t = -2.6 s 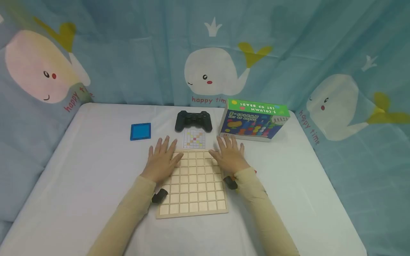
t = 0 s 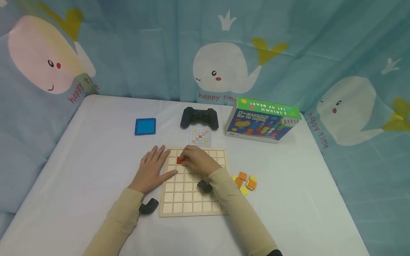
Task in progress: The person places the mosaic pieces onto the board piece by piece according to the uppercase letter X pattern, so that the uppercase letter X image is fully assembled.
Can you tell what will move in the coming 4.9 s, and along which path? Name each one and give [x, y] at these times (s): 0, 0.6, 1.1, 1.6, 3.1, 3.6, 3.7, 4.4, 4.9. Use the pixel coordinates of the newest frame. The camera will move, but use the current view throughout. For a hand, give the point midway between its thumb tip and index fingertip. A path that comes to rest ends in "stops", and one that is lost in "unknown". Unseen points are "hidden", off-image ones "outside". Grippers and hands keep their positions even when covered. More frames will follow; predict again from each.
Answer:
orange square tile: [252, 184] [252, 184] [252, 184] [252, 184] [252, 183] [253, 182] [253, 183] [237, 160] [217, 157]
right hand: [176, 162] [175, 163] [181, 159] [233, 165] [248, 180] [248, 187] [248, 186] [231, 163] [209, 161]

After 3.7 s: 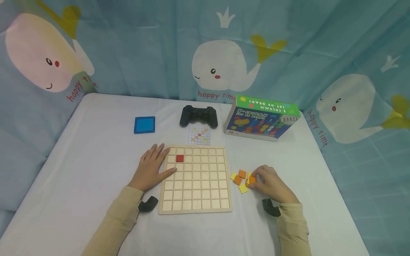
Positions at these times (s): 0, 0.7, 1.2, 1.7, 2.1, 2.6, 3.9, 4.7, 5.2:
orange square tile: [252, 181] [236, 158] [216, 156] [213, 158] stops
yellow square tile: [249, 182] [250, 179] [251, 178] hidden hidden hidden [251, 180] [220, 162] [189, 167]
right hand: [247, 184] [230, 161] [209, 159] [207, 160] [207, 162] [207, 160] [248, 182] [218, 166] [186, 169]

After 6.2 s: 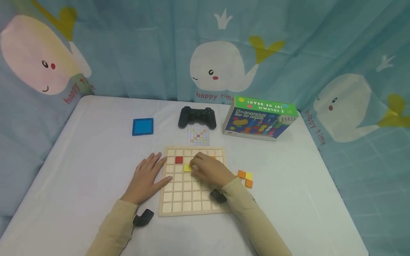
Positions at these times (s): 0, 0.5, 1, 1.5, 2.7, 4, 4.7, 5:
orange square tile: [249, 183] [249, 183] [249, 183] [249, 183] [205, 167] stops
right hand: [187, 171] [243, 174] [248, 179] [246, 185] [201, 169] [240, 173] [246, 178] [246, 178]

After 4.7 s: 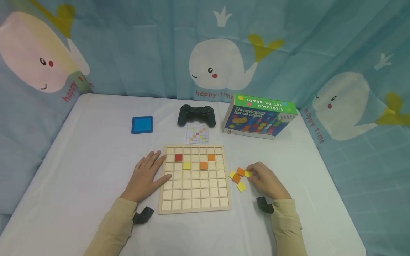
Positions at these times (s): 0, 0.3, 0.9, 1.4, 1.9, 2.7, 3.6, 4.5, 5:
yellow square tile: [248, 174] [248, 173] [207, 168] [196, 174] stops
orange square tile: [241, 172] [241, 172] [241, 172] [241, 172] [241, 172] [241, 172] [241, 172] [207, 174] [188, 185]
right hand: [245, 176] [245, 176] [205, 173] [193, 178] unknown

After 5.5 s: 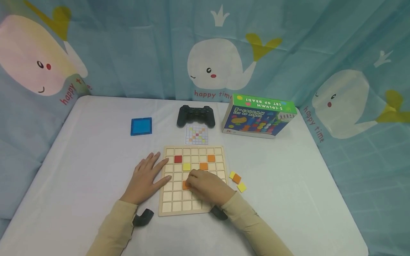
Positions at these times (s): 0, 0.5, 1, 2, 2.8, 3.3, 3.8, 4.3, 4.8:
yellow square tile: [242, 187] [242, 187] [242, 187] [243, 186] [209, 184] [204, 184] stops
right hand: [183, 188] [189, 185] [235, 182] [241, 189] [207, 188] [201, 187] [202, 187] [230, 178] [236, 183]

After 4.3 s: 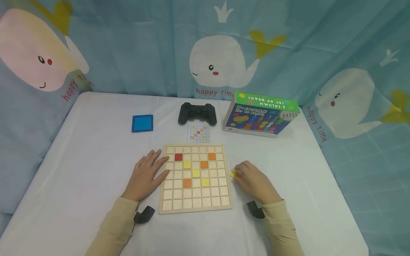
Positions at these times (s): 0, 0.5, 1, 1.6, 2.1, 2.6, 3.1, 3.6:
orange square tile: [238, 177] [238, 177] [232, 175] [180, 192] stops
right hand: [231, 176] [237, 182] [229, 181] [178, 195] [173, 197] [175, 194] [218, 175] unknown

